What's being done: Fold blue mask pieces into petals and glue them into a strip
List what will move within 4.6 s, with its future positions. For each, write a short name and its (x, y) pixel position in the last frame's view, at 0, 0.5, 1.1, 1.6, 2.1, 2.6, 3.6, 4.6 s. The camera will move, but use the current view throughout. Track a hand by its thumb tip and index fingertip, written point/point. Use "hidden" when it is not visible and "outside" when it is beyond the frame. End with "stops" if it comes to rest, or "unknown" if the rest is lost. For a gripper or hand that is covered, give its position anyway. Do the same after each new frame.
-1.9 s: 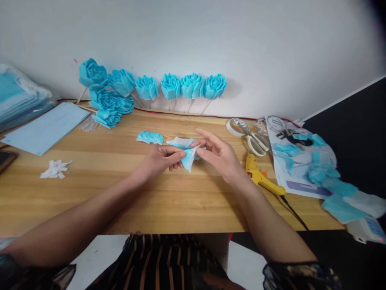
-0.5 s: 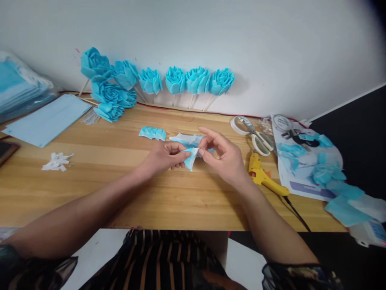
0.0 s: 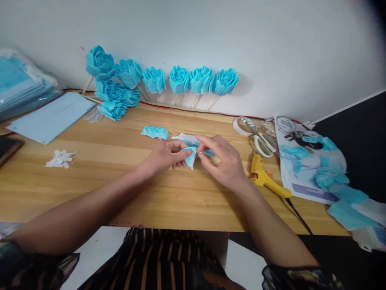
folded blue mask petal: (191, 157) (190, 158) (190, 157) (188, 155) (185, 150) (192, 159) (193, 160) (189, 146)
left hand: (193, 153)/(187, 158) (194, 151)/(187, 157) (195, 148)/(187, 156) (192, 144)/(187, 155) (189, 138)/(183, 150) (198, 151)/(187, 162) (199, 152)/(191, 160) (190, 140)/(186, 143)
right hand: (202, 152)/(191, 137) (204, 156)/(194, 134) (206, 154)/(198, 129) (205, 155)/(198, 131) (207, 156)/(200, 136) (200, 149)/(194, 135) (197, 157)/(191, 136) (205, 150)/(200, 152)

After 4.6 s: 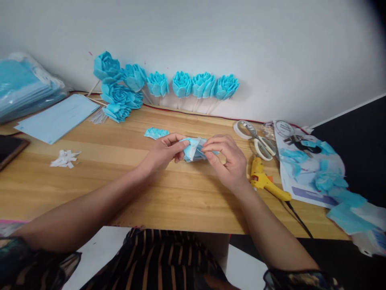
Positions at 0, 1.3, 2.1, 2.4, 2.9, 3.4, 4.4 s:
left hand: (193, 142)/(188, 145) (193, 144)/(190, 148) (195, 145)/(190, 149) (196, 145)/(190, 150) (195, 147)/(191, 150) (199, 150)/(197, 149) (197, 155)/(188, 156)
right hand: (207, 152)/(202, 154) (196, 155)/(203, 131) (195, 157)/(191, 158) (195, 155)/(196, 156) (196, 154)/(202, 129) (199, 154)/(201, 131) (204, 154)/(201, 131)

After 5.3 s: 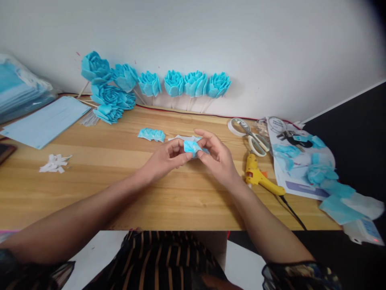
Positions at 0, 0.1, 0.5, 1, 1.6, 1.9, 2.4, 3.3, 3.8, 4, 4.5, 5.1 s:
folded blue mask petal: (192, 147) (191, 147) (187, 143) (185, 141) (192, 149) (193, 151) (188, 159) (192, 152) (195, 154) (195, 156) (194, 151) (194, 149)
left hand: (196, 155)/(187, 155) (195, 156)/(187, 156) (189, 148)/(181, 153) (188, 146)/(178, 152) (191, 155)/(183, 160) (190, 149)/(183, 159) (193, 153)/(186, 157) (189, 144)/(184, 155) (192, 158)/(186, 161) (191, 160)/(186, 165) (190, 151)/(185, 159) (191, 155)/(185, 160)
right hand: (196, 152)/(194, 133) (195, 152)/(192, 134) (201, 146)/(195, 132) (238, 125)/(230, 140) (196, 151)/(190, 138) (195, 153)/(188, 139) (191, 159)/(181, 143) (196, 150)/(190, 138) (198, 145)/(192, 135) (189, 156)/(187, 140) (197, 147)/(195, 136) (198, 144)/(197, 134)

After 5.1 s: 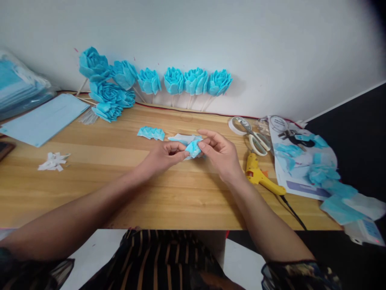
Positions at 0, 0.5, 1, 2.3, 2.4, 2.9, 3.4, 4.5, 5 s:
folded blue mask petal: (194, 148) (193, 147) (195, 143) (189, 154) (184, 160) (188, 169) (183, 180) (182, 177) (182, 177)
strip of glued blue petals: (151, 134) (151, 134) (151, 134) (151, 134) (151, 134) (154, 137) (151, 126) (177, 161) (177, 166)
yellow hot glue gun: (259, 176) (259, 176) (259, 176) (259, 176) (259, 176) (259, 176) (259, 176) hidden (237, 185)
left hand: (191, 154)/(185, 159) (191, 153)/(184, 158) (192, 155)/(187, 162) (142, 94)/(143, 110) (144, 98)/(145, 101) (159, 131)/(155, 129) (156, 116)/(148, 119) (181, 152)/(188, 140) (185, 160)/(194, 146)
right hand: (198, 143)/(197, 133) (199, 143)/(196, 133) (203, 140)/(203, 129) (192, 151)/(187, 144) (186, 157)/(180, 152) (187, 163)/(179, 155) (182, 173)/(173, 167) unknown

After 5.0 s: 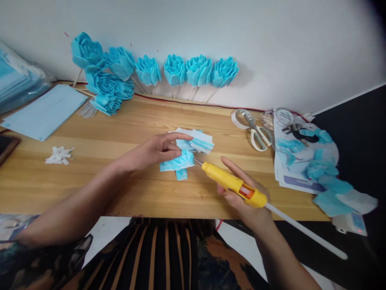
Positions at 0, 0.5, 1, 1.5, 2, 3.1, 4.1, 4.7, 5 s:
folded blue mask petal: (182, 174) (182, 174) (182, 174) (182, 174) (182, 174) (198, 171) (190, 161) stops
strip of glued blue petals: (177, 162) (177, 163) (177, 162) (177, 160) (173, 148) (174, 150) (179, 161) stops
yellow hot glue gun: (234, 184) (230, 181) (231, 183) (229, 183) (244, 171) (249, 172) stops
right hand: (221, 189)/(222, 159) (216, 186)/(217, 158) (218, 186)/(218, 160) (216, 187)/(216, 159) (240, 178)/(240, 152) (198, 166)/(201, 167) (193, 158)/(191, 140) (192, 159)/(188, 139) (192, 153)/(190, 137)

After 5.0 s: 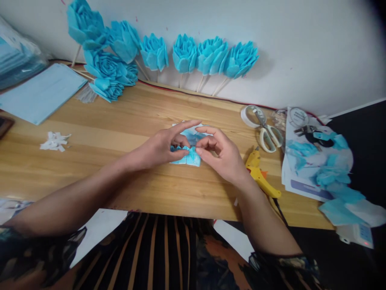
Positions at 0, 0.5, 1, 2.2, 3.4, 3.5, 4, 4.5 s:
folded blue mask petal: (194, 157) (195, 145) (199, 143) (196, 142) (198, 151) (200, 148) stops
strip of glued blue petals: (183, 158) (180, 151) (183, 154) (184, 149) (183, 160) stops
left hand: (188, 154)/(200, 121) (192, 145)/(193, 107) (192, 147)/(195, 113) (190, 146)/(184, 147) (193, 153)/(185, 155) (194, 150)/(189, 152) stops
right hand: (197, 149)/(197, 131) (189, 154)/(193, 124) (193, 152)/(195, 124) (191, 155)/(193, 124) (193, 156)/(190, 130) (195, 153)/(194, 129) (193, 151)/(194, 128) (195, 150)/(194, 128)

